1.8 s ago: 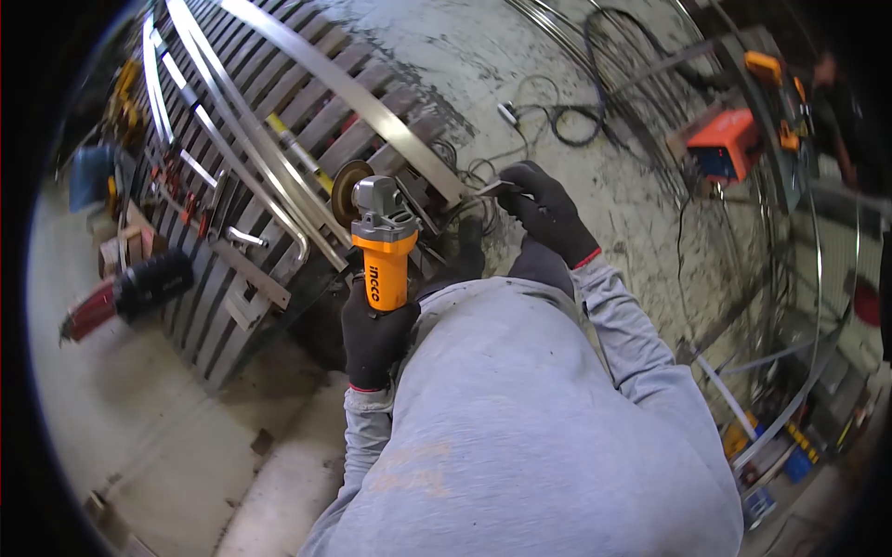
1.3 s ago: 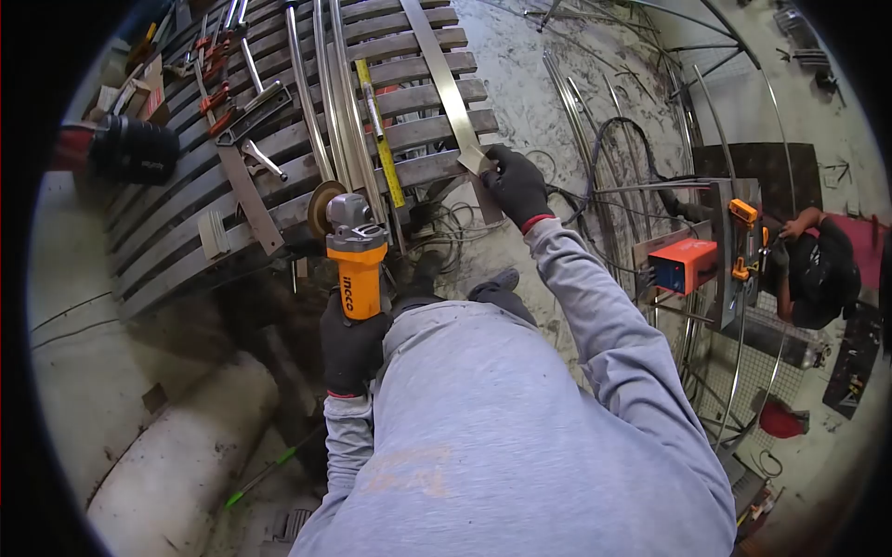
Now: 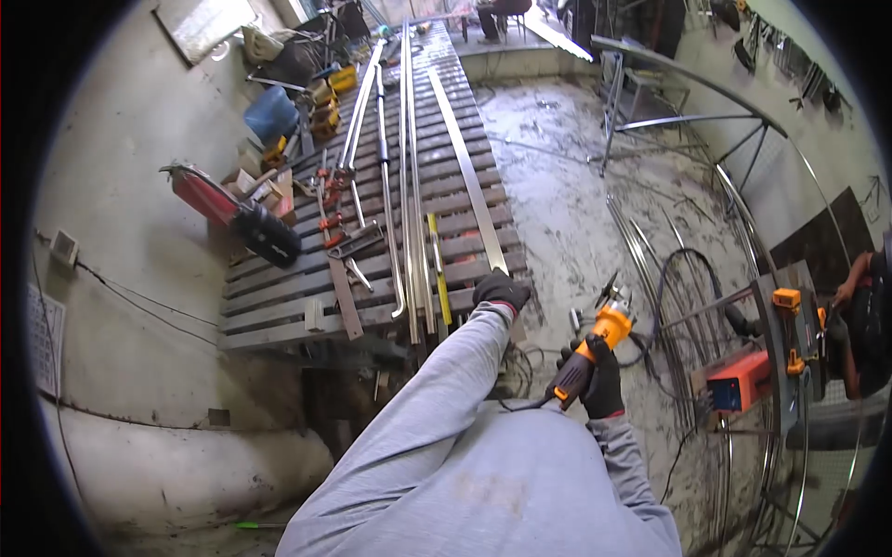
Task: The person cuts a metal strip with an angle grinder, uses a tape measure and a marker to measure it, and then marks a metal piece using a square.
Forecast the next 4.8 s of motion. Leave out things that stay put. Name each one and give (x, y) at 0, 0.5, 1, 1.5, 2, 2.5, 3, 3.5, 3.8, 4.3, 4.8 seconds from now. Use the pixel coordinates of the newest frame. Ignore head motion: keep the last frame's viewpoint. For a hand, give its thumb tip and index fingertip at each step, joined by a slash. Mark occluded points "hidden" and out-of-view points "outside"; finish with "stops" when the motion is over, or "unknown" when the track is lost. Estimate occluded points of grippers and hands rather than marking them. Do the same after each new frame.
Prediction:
orange angle grinder: (602, 338) (601, 340) (566, 334) (513, 348) (508, 350) (507, 349) (509, 341) stops
small cut metal piece: (493, 298) (479, 301) (463, 305) (437, 306) (440, 300) (438, 295) (438, 298) (446, 290) stops
left hand: (528, 285)/(501, 281) (497, 289)/(485, 284) (458, 314)/(462, 306) (428, 315)/(429, 302) (440, 311)/(440, 299) (439, 307)/(440, 294) (427, 305)/(427, 292) (441, 304)/(441, 292) (450, 302)/(447, 288) (447, 298)/(445, 286) (435, 297)/(439, 281)
right hand: (596, 340)/(585, 340) (593, 346)/(583, 344) (556, 361)/(552, 348) (508, 384)/(505, 360) (500, 387)/(500, 358) (498, 384)/(503, 358) (495, 378)/(501, 355) (500, 377)/(509, 351) stops

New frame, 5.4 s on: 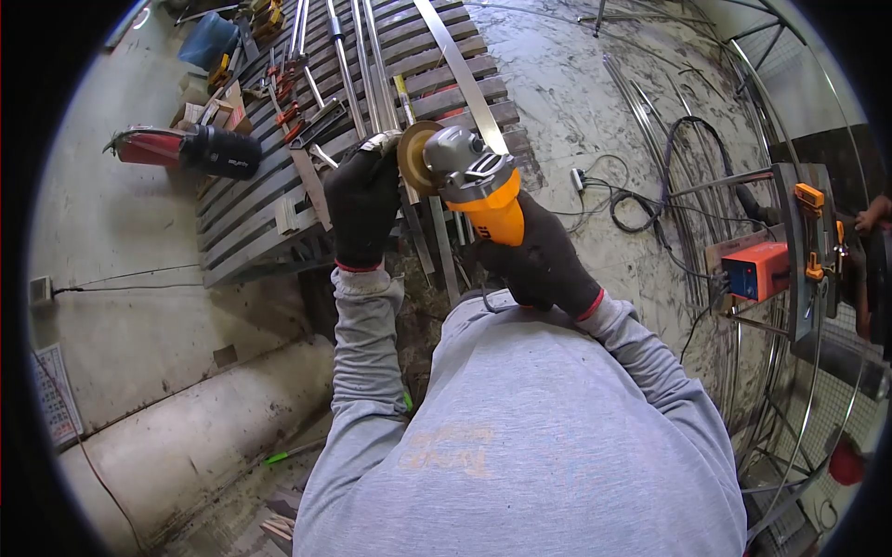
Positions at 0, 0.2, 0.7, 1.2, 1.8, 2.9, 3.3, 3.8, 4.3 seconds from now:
orange angle grinder: (491, 203) (512, 190) (544, 193) (526, 195) (517, 195) (539, 202) (531, 202) (509, 202) (504, 200)
small cut metal piece: (390, 139) (393, 141) (392, 163) (426, 144) (417, 145) (404, 185) (408, 163) (413, 141) (410, 139)
left hand: (395, 153)/(396, 135) (385, 157)/(384, 142) (407, 175)/(412, 167) (428, 161)/(433, 161) (420, 173)/(431, 155) (396, 195)/(408, 172) (406, 185)/(410, 172) (411, 154)/(411, 137) (408, 153)/(409, 134)
right hand: (477, 248)/(488, 214) (495, 230)/(502, 205) (530, 222)/(527, 201) (510, 237)/(515, 206) (499, 240)/(507, 210) (523, 232)/(523, 209) (516, 240)/(518, 212) (501, 250)/(501, 217) (493, 246)/(497, 214)

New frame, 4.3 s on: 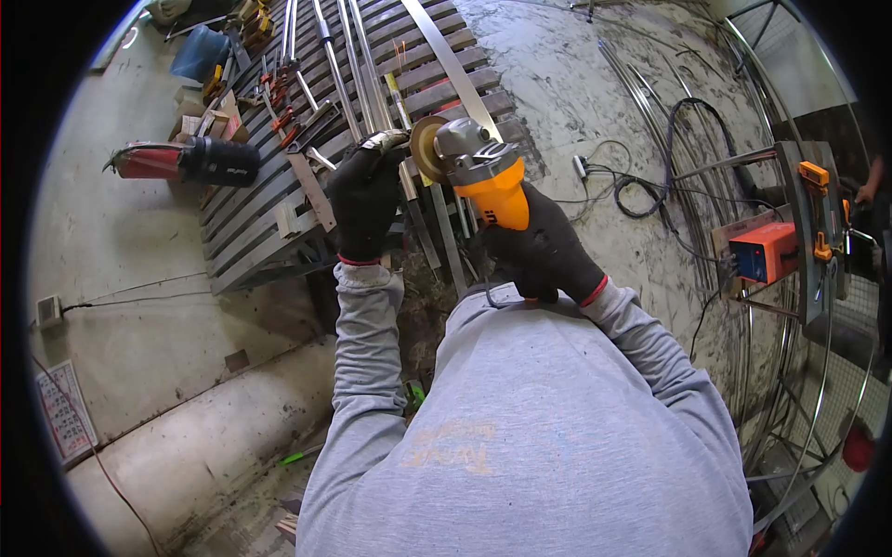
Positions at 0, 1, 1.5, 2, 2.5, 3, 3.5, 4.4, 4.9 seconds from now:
orange angle grinder: (495, 191) (500, 188) (491, 196) (489, 198) (501, 195) (499, 196) (500, 196) (522, 190) (506, 197)
small cut metal piece: (397, 136) (399, 137) (390, 137) (387, 135) (397, 125) (394, 136) (396, 138) (385, 153) (406, 143)
left hand: (396, 151)/(395, 132) (395, 146)/(394, 128) (394, 150)/(391, 133) (394, 149)/(391, 133) (396, 150)/(392, 134) (407, 160)/(402, 144) (399, 163)/(399, 151) (406, 182)/(407, 165) (404, 172)/(412, 156)
right hand: (486, 238)/(490, 205) (489, 230)/(494, 202) (480, 241)/(487, 204) (481, 241)/(487, 206) (485, 237)/(497, 200) (482, 235)/(495, 198) (485, 238)/(494, 198) (505, 227)/(509, 199) (491, 242)/(496, 206)

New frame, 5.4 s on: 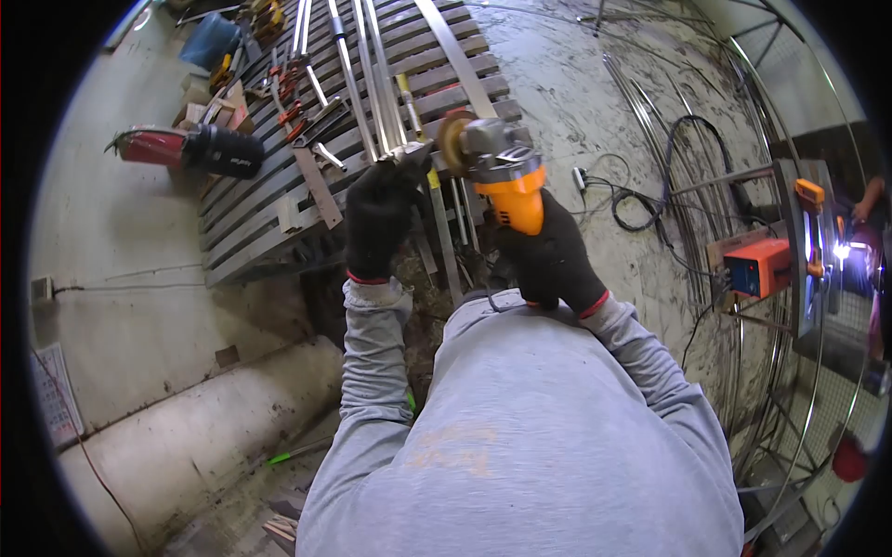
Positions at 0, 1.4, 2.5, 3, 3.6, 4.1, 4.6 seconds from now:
orange angle grinder: (514, 194) (549, 171) (462, 180) (466, 181) (513, 183) (492, 182) (508, 181)
stack of small metal plates: (288, 214) (288, 214) (288, 214) (288, 214) (287, 215) (282, 207) (269, 218)
left hand: (409, 171)/(417, 165) (294, 207)/(272, 218) (490, 265)/(493, 240) (453, 231)/(465, 201) (285, 197)/(263, 208) (293, 208)/(271, 203) (274, 223)/(262, 226)
right hand: (496, 237)/(506, 208) (556, 195)/(555, 194) (482, 192)/(474, 180) (494, 194)/(485, 174) (534, 189)/(526, 177) (516, 186)/(504, 181) (529, 186)/(513, 183)

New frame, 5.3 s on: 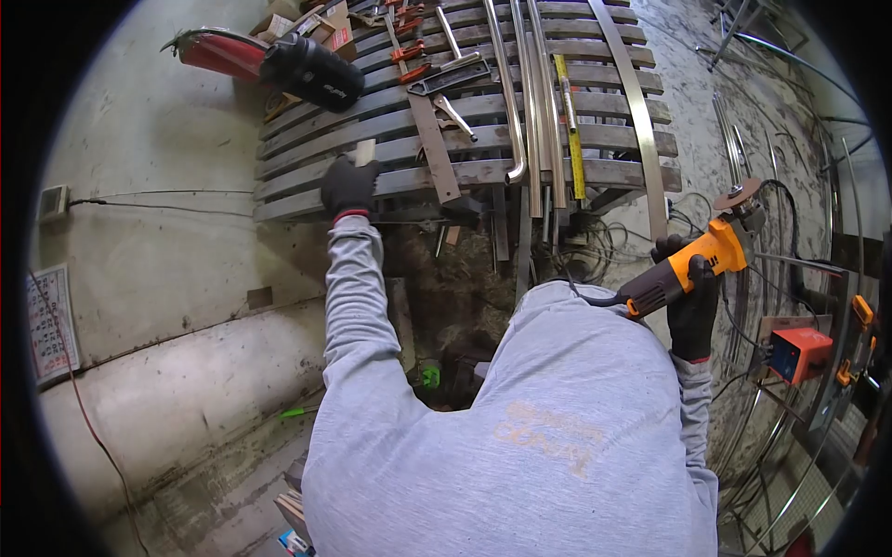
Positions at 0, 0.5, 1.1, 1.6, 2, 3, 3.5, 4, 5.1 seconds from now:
orange angle grinder: (701, 256) (701, 262) (576, 175) (392, 131) stops
yellow measuring tape strip: (573, 130) (573, 130) (573, 130) (573, 130) (573, 130) (754, 270) (729, 301) (682, 238) (702, 272)
white marker pen: (569, 104) (569, 104) (569, 104) (569, 104) (569, 104) (737, 281) hidden hidden (556, 284)
left hand: (377, 166)/(355, 168) (388, 157)/(377, 158) (579, 234)/(577, 222) (417, 153)/(398, 160) (409, 130)/(384, 131) (714, 292)/(718, 292) (702, 245)/(699, 199) (716, 286)/(711, 278) (565, 256)/(569, 256)
right hand: (703, 258)/(678, 239) (699, 264)/(678, 246) (630, 236)/(625, 191) (678, 252)/(675, 232) (680, 261)/(679, 246) (754, 285)/(732, 265) (787, 266)/(784, 263) (768, 247)/(739, 226) (714, 231)/(704, 229)

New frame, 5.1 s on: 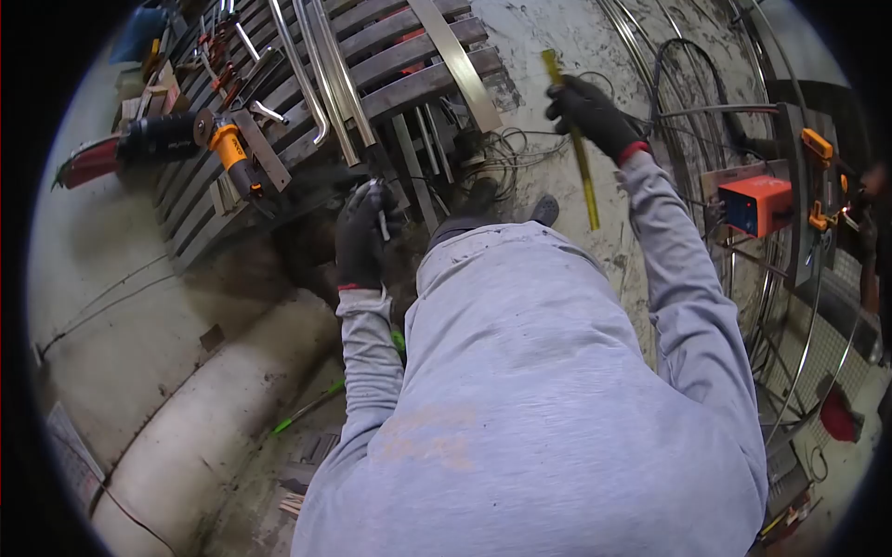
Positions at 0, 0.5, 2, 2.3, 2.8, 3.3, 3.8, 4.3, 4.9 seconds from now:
yellow measuring tape strip: (576, 141) (555, 179) (550, 187) (546, 186) (543, 182) stops
white marker pen: (382, 220) (394, 193) (522, 87) (517, 81) (514, 74) (513, 73) (496, 40) (427, 85) (450, 92)
left hand: (377, 190)/(388, 187) (393, 194)/(395, 189) (531, 100)/(525, 96) (527, 99)/(519, 97) (521, 92)/(519, 90) (522, 91)/(519, 92) (499, 76)/(510, 70) (440, 68)/(443, 43) (449, 96)/(454, 87)
right hand: (554, 90)/(547, 94) (520, 134)/(517, 134) (545, 152)/(541, 160) (540, 152)/(539, 161) (537, 149)/(538, 156) (539, 146)/(538, 151) (539, 148)/(545, 158) (536, 149)/(537, 151) (537, 146)/(544, 159)

